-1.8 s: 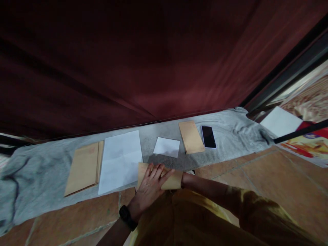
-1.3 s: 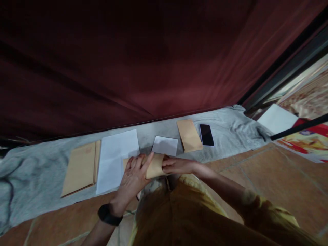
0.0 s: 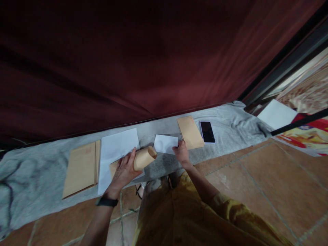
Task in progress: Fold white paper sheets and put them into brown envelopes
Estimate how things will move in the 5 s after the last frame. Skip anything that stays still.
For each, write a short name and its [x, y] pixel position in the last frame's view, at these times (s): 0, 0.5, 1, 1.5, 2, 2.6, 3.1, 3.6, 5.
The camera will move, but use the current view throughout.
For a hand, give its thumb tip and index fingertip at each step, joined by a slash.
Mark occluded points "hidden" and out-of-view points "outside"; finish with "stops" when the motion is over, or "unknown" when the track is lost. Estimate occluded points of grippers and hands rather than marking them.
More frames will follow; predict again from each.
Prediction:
brown envelope: [133, 161] [132, 162] [132, 164] [133, 164] [136, 163] [139, 161] [143, 159] hidden [157, 141]
folded white paper: [166, 144] [169, 147] [166, 156] [164, 157] [160, 158] [158, 157] [161, 153] hidden hidden
left hand: [140, 170]/[134, 149] [138, 171]/[133, 149] [139, 172]/[135, 150] [139, 171]/[138, 151] [141, 171]/[140, 151] [144, 169]/[143, 150] [147, 168]/[147, 149] [152, 157]/[139, 147] [158, 160]/[154, 150]
right hand: [175, 148]/[177, 145] [179, 149]/[177, 147] [177, 152]/[175, 151] [175, 153]/[170, 153] [168, 155]/[166, 155] [163, 158]/[159, 158] [164, 157]/[161, 156] unknown

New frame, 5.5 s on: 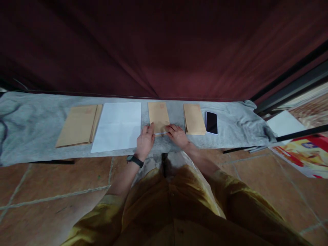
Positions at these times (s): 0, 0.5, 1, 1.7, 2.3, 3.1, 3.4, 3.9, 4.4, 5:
left hand: [153, 135]/[153, 125] [152, 137]/[158, 132] [157, 138]/[157, 132] [155, 135]/[157, 131] [166, 146]/[164, 135] [166, 144]/[164, 134] [162, 144]/[164, 136] [161, 143]/[157, 133] [156, 138]/[157, 133] [155, 130]/[151, 130]
right hand: [168, 134]/[164, 128] [168, 134]/[165, 132] [168, 136]/[165, 131] [167, 132]/[166, 131] [168, 132]/[167, 132] [168, 132]/[166, 130] [162, 140]/[159, 133] [166, 141]/[164, 133] [162, 141]/[161, 133] [162, 141]/[160, 133]

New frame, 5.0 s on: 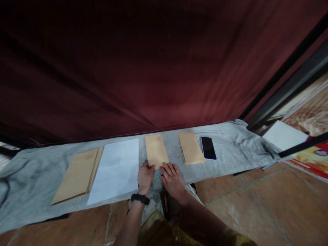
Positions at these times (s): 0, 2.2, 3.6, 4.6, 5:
left hand: [153, 166]/[150, 166] [155, 169]/[153, 161] [157, 174]/[156, 176] [165, 187]/[167, 173] [166, 187]/[163, 174]
right hand: [162, 177]/[159, 168] [170, 172]/[168, 170] [173, 169]/[172, 168] [163, 178]/[160, 170] [169, 181]/[166, 170]

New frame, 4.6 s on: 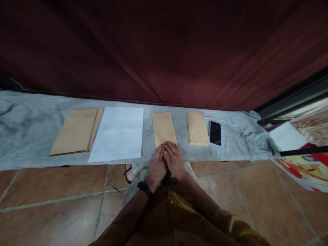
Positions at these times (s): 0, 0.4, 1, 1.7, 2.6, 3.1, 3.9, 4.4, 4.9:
brown envelope: [164, 129] [164, 130] [164, 130] [163, 131] [164, 129] [165, 129] [165, 130] [165, 129] [173, 124]
left hand: [166, 160]/[170, 149] [167, 160]/[166, 148] [163, 161]/[161, 149] [163, 158]/[162, 148] [159, 159]/[163, 148] [163, 160]/[165, 149] [159, 146]/[154, 141] [161, 145]/[156, 147] [175, 144]/[171, 143]
right hand: [167, 152]/[164, 145] [171, 156]/[170, 146] [158, 140]/[157, 134] [154, 128]/[153, 122] [163, 159]/[164, 146] [166, 157]/[168, 146] [169, 156]/[169, 147] [169, 155]/[169, 146] [183, 144]/[178, 145]

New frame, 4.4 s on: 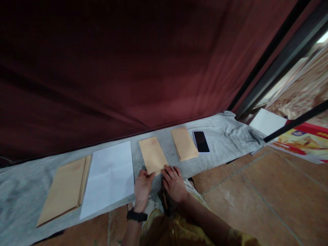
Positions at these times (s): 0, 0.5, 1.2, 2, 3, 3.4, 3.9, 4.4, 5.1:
brown envelope: [153, 155] [158, 148] [155, 154] [157, 158] [158, 153] [155, 153] [157, 155] [158, 158] [156, 156]
left hand: [153, 172]/[149, 176] [161, 169]/[160, 168] [160, 177]/[158, 179] [155, 177]/[151, 171] [155, 178]/[157, 168] [156, 171]/[155, 171] [160, 175]/[158, 173] [162, 177]/[160, 173] [160, 175]/[157, 172]
right hand: [164, 180]/[161, 171] [171, 165]/[168, 167] [169, 169]/[171, 170] [168, 170]/[170, 170] [170, 167]/[171, 166] [168, 167]/[171, 167] [168, 166]/[170, 168] [169, 166]/[171, 168] [169, 172]/[169, 174]

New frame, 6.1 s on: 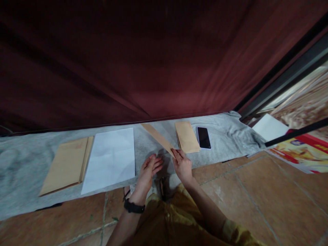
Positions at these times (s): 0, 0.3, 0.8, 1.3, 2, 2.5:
brown envelope: [159, 139] [155, 148] [161, 146] stops
left hand: [156, 157]/[156, 157] [165, 162]/[160, 156] [158, 160]/[155, 152] [160, 164]/[157, 153] [160, 164]/[152, 149] unknown
right hand: [174, 157]/[170, 150] [168, 165]/[163, 159] [164, 166]/[162, 160] [169, 163]/[165, 161] [174, 159]/[172, 160] [173, 161]/[170, 158]

